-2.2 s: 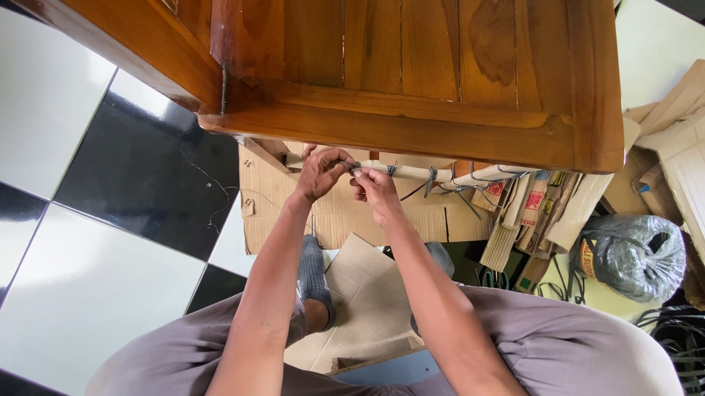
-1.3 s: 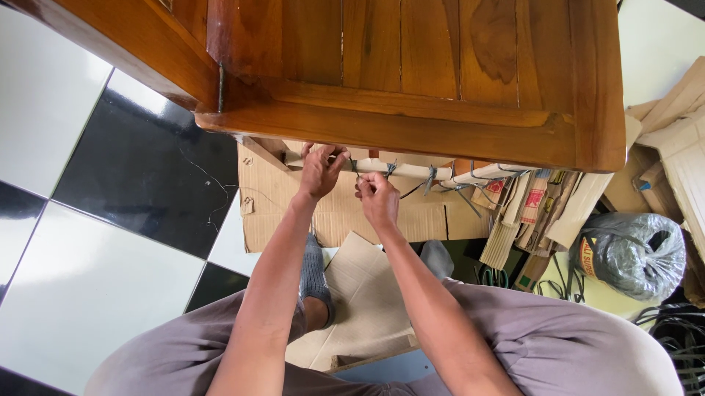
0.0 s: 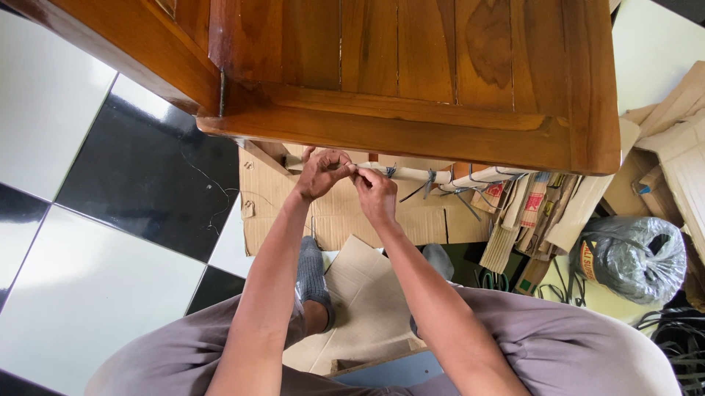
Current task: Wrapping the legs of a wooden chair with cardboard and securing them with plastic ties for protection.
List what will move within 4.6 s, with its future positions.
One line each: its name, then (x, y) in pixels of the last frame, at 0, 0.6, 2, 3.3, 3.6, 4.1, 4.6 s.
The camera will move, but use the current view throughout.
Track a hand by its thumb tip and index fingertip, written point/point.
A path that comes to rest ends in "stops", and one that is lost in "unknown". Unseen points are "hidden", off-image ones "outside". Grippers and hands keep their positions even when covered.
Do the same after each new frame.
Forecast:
right hand: (357, 175)/(353, 173) (359, 169)/(361, 170) (357, 172)/(355, 168) (357, 174)/(357, 168) (357, 174)/(357, 167) (358, 181)/(359, 177) (359, 191)/(359, 194)

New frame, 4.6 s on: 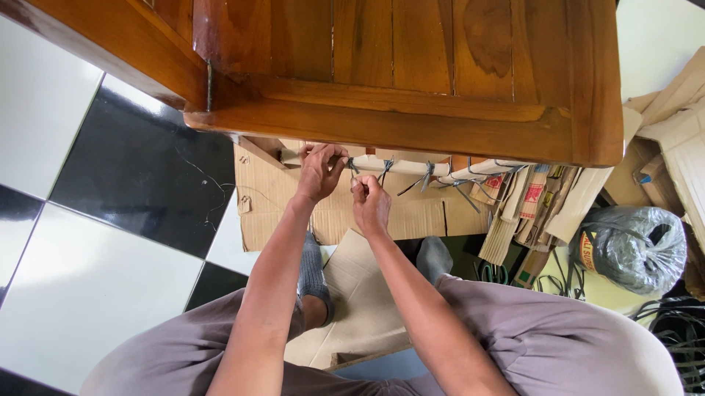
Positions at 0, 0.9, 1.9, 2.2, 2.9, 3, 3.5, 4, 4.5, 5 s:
bunch of cut plastic ties: (565, 279) (565, 279) (565, 279) (565, 279) (549, 322) (541, 317) (556, 279) (476, 265) (479, 269) (479, 249)
short dark plastic tie: hidden hidden hidden hidden hidden hidden hidden hidden (471, 272) (450, 258)
left hand: (348, 160)/(347, 160) (346, 182)/(342, 167) (439, 266)/(439, 267) (458, 286)/(458, 285) (446, 281)/(444, 280) (446, 281)/(444, 279) (449, 278)/(448, 277) (434, 270)/(431, 263) (468, 267)/(465, 264) (457, 243)/(453, 244)
right hand: (355, 182)/(355, 185) (382, 231)/(380, 233) (451, 276)/(448, 274) (481, 300)/(477, 297) (524, 322)/(553, 338) (524, 324)/(539, 333) (542, 293)/(556, 285) (478, 269)/(478, 267) (482, 274)/(478, 269) (440, 283)/(437, 283)

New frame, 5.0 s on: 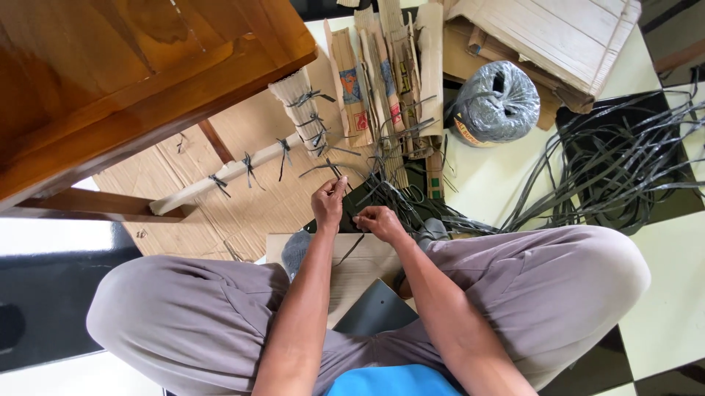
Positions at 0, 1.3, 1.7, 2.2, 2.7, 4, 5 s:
short dark plastic tie: (350, 196) (246, 230) (253, 231) (208, 219) (207, 215) (165, 197) (172, 202)
left hand: (344, 180)/(345, 183) (225, 218)/(231, 223) (157, 214)/(161, 212) (185, 192)/(178, 188) (178, 184)/(172, 194) (163, 212)/(161, 216) (163, 213)/(165, 216)
right hand: (356, 221)/(356, 222) (258, 234)/(264, 235) (247, 231)/(250, 231) (198, 209)/(193, 203) (184, 201)/(192, 198) (160, 181)/(165, 187) (193, 209)/(178, 177)

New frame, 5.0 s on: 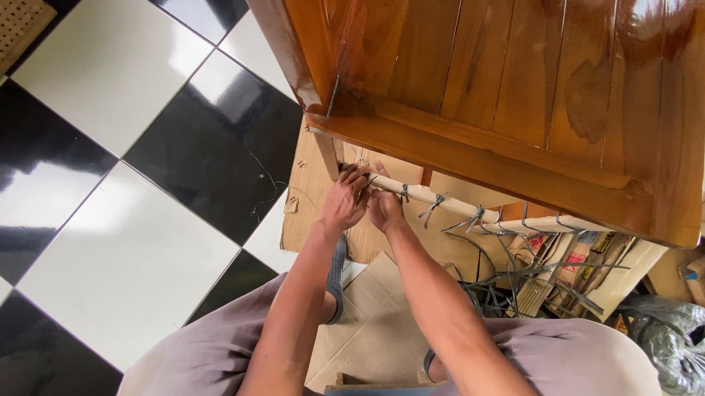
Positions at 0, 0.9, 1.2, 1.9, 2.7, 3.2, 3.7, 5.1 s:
left hand: (368, 191)/(364, 192) (359, 194)/(360, 198) (356, 197)/(358, 197) (356, 203)/(356, 196) (362, 181)/(355, 184) (354, 172)/(362, 184) (355, 186)/(361, 186) (360, 177)/(358, 164)
right hand: (368, 194)/(379, 160) (354, 206)/(349, 214) (372, 200)/(369, 198) (364, 179)/(361, 176) (360, 190)/(361, 189) (369, 188)/(365, 190) (363, 188)/(358, 189) (375, 199)/(366, 185)

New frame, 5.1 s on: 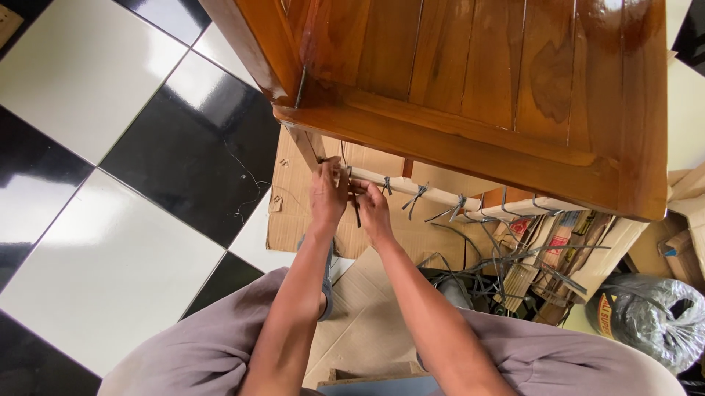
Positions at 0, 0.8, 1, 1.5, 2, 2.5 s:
left hand: (344, 173)/(340, 160) (346, 175)/(350, 172) (345, 175)/(348, 174) (341, 176)/(346, 173) (345, 180)/(345, 173) (337, 180)/(338, 178)
right hand: (359, 195)/(350, 181) (353, 181)/(349, 177) (354, 169)/(356, 169) (345, 180)/(346, 178) stops

